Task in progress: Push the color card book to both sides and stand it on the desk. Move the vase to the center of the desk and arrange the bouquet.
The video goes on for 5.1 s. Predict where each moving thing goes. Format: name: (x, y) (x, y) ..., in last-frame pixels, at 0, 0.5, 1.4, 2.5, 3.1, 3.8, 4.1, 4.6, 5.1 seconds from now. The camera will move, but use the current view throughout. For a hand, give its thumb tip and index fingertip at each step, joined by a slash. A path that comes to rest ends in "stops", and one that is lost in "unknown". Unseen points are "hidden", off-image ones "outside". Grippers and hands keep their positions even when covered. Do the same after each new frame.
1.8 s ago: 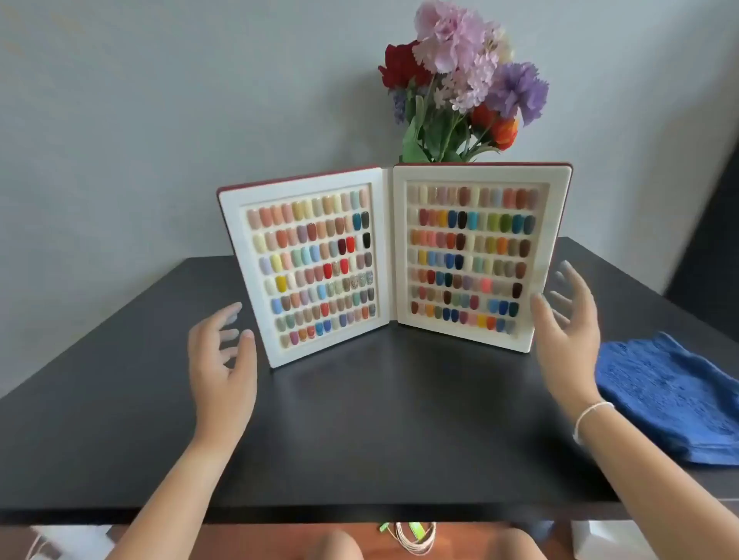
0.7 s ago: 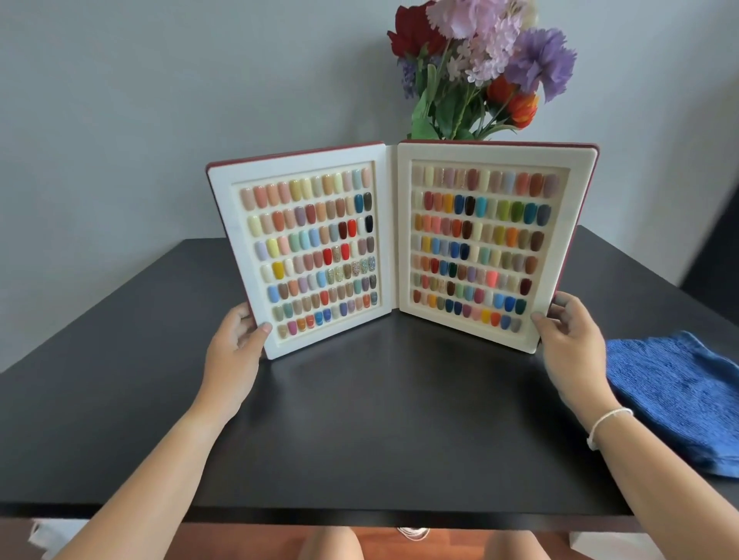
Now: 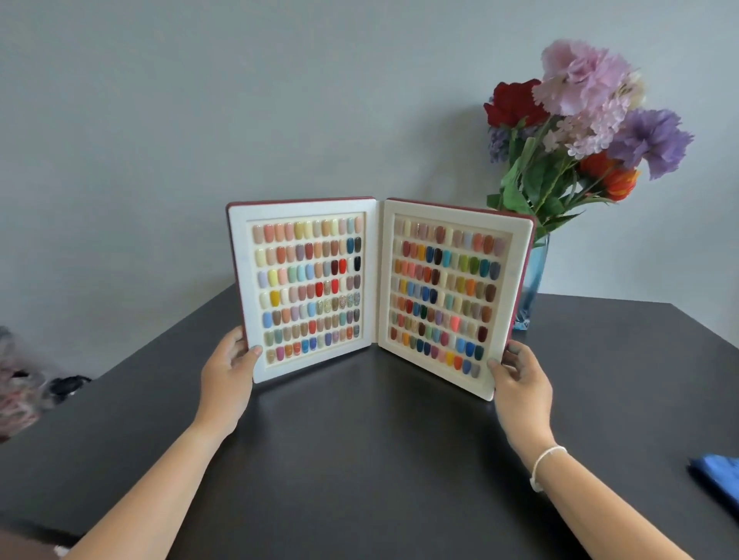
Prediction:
nail color card book: (379, 285) (320, 258) (315, 247) stops
bouquet of mixed flowers: (572, 139) (572, 139) (572, 139) (572, 139) (572, 139) (572, 139) (572, 139) (560, 145) (519, 151)
left hand: (261, 345)/(259, 325) (225, 312)/(225, 296) (227, 294)/(228, 278) (221, 296)/(202, 282) (270, 325)/(258, 303) (474, 244)/(472, 226) (522, 161)/(515, 151) (523, 177)/(497, 176) (462, 177)/(458, 190)
right hand: (488, 359)/(498, 337) (401, 312)/(408, 297) (392, 297)/(401, 282) (402, 299)/(412, 284) (452, 326)/(457, 310) (583, 254)/(584, 237) (583, 185)/(583, 171) (561, 182)/(554, 176) (528, 170)/(523, 169)

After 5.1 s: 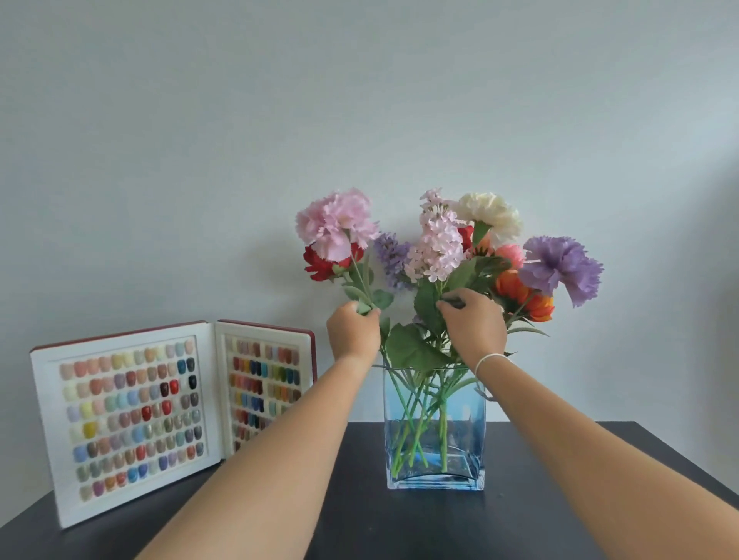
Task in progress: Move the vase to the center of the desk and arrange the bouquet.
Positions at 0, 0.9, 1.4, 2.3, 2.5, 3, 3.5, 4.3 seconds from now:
bouquet of mixed flowers: (439, 271) (425, 288) (427, 285) (430, 291) (429, 291) (431, 282) (422, 281) (426, 286)
left hand: (375, 309)/(368, 326) (347, 327)/(333, 321) (345, 314)/(354, 315) (349, 322)/(352, 322) (373, 329)/(371, 343) (441, 310)/(448, 318) (415, 307)/(413, 318) (424, 323)/(425, 348)
right hand: (443, 299)/(439, 296) (433, 308)/(425, 303) (427, 310)/(419, 310) (522, 320)/(535, 322) (508, 314)/(514, 305) (508, 310)/(506, 311) (507, 316)/(502, 316) (512, 336)/(506, 337)

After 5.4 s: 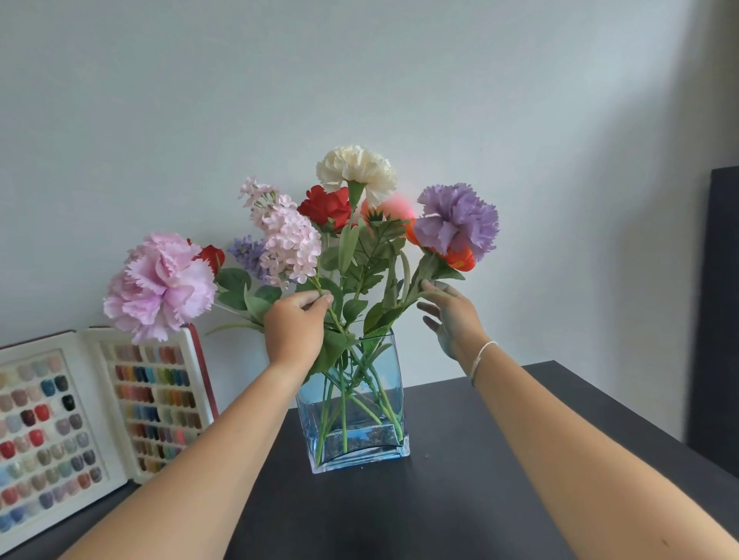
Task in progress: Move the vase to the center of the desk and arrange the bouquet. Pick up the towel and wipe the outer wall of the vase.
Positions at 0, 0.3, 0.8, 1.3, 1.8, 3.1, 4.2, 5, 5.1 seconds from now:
blue towel: hidden hidden hidden hidden outside outside outside (347, 402) (349, 402)
left hand: (326, 291)/(325, 287) (326, 292)/(323, 290) (326, 302)/(316, 296) (336, 363)/(336, 335) (306, 380)/(310, 337) outside (411, 495)/(409, 490) (293, 361)/(290, 358) (300, 356)/(295, 352)
right hand: (419, 283)/(418, 287) (420, 300)/(415, 303) (432, 314)/(429, 317) (440, 307)/(431, 304) (440, 335)/(431, 325) outside (559, 496)/(555, 486) (380, 350)/(382, 347) (382, 348)/(387, 343)

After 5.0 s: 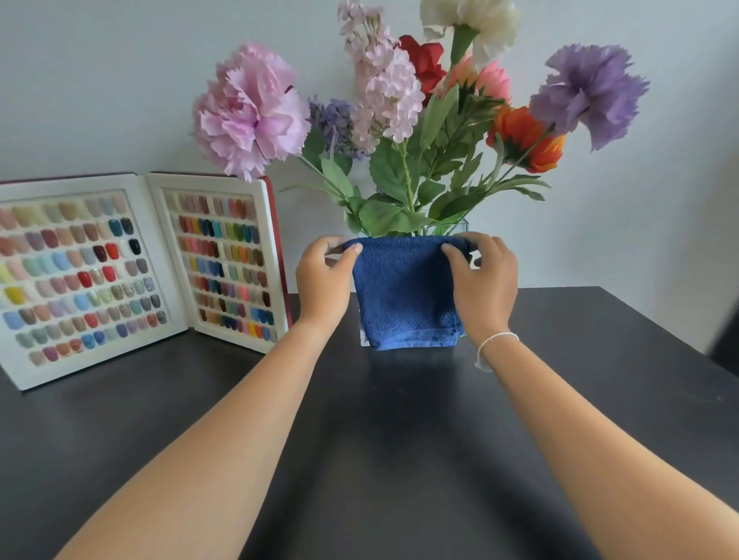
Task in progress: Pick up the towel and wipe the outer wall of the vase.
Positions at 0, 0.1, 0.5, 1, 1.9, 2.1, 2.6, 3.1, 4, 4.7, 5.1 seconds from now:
blue towel: (408, 291) (409, 291) (408, 290) (429, 286) (454, 285) (453, 283) (430, 281) (453, 279) (435, 282) (439, 284) (444, 305)
left hand: (355, 243)/(350, 240) (361, 239)/(355, 235) (371, 241)/(373, 233) (400, 255)/(364, 240) (382, 260)/(376, 239) (385, 261)/(380, 243) (377, 259)/(379, 245) (382, 263)/(381, 244) stops
right hand: (451, 244)/(451, 242) (451, 243)/(455, 239) (453, 241)/(466, 259) (404, 270)/(447, 236) (451, 248)/(469, 220) (435, 254)/(459, 224) (401, 278)/(421, 241) (455, 241)/(467, 218) (427, 262)/(438, 231) (444, 246)/(451, 221) (456, 266)/(445, 257)

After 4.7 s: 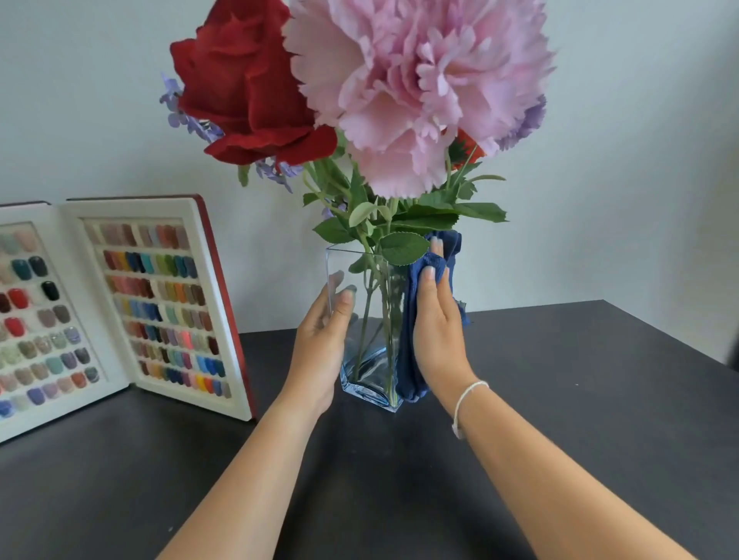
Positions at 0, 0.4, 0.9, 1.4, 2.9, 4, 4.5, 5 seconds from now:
rectangular glass vase: (375, 323) (383, 320) (379, 315) stops
bouquet of mixed flowers: (372, 127) (380, 124) (366, 135) (361, 140) (361, 146) stops
blue towel: (425, 312) (434, 336) (433, 356) (397, 390) (455, 380) (451, 299) (436, 323) (437, 315)
left hand: (360, 293)/(354, 268) (357, 292)/(354, 268) (345, 287)/(345, 265) (333, 282)/(341, 265) (362, 317)/(341, 292) (376, 322)/(315, 272) stops
right hand: (427, 266)/(433, 236) (444, 288)/(430, 278) (438, 322)/(421, 331) (393, 363)/(372, 371) (412, 351)/(411, 351) (458, 259)/(449, 253) (439, 305)/(434, 293) (438, 301)/(429, 293)

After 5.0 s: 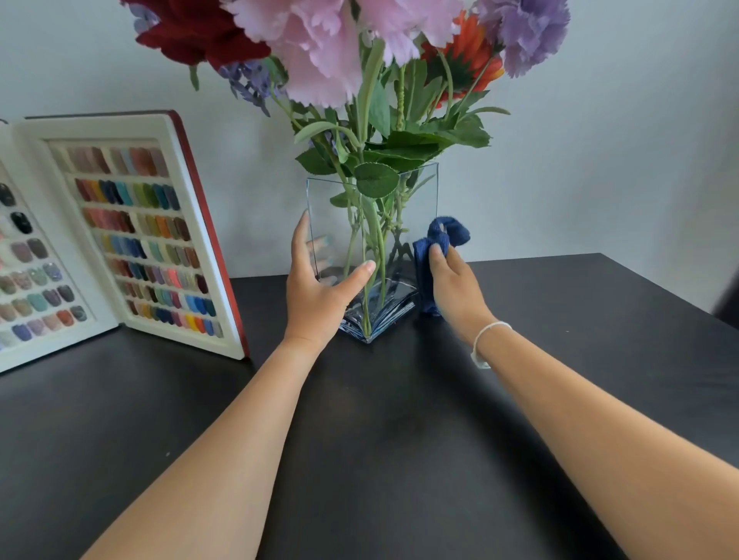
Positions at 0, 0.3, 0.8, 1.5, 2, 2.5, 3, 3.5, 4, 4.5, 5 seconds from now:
blue towel: (434, 260) (430, 288) (409, 317) (394, 259) (401, 306) (421, 329) (430, 266) (427, 268) (433, 290) (433, 293) (434, 280)
left hand: (371, 264)/(311, 210) (361, 256)/(308, 210) (342, 247)/(309, 212) (344, 248)/(310, 211) (342, 248)/(309, 211) (352, 249)/(309, 210) stops
right hand: (435, 244)/(426, 237) (428, 278)/(421, 298) (380, 332)/(391, 361) (377, 230)/(393, 193) (378, 323)/(374, 288) (435, 297)/(422, 312) (425, 228)/(424, 224) (424, 225)/(442, 210) (418, 286)/(431, 264) (409, 272)/(426, 263) (428, 255)/(437, 239)

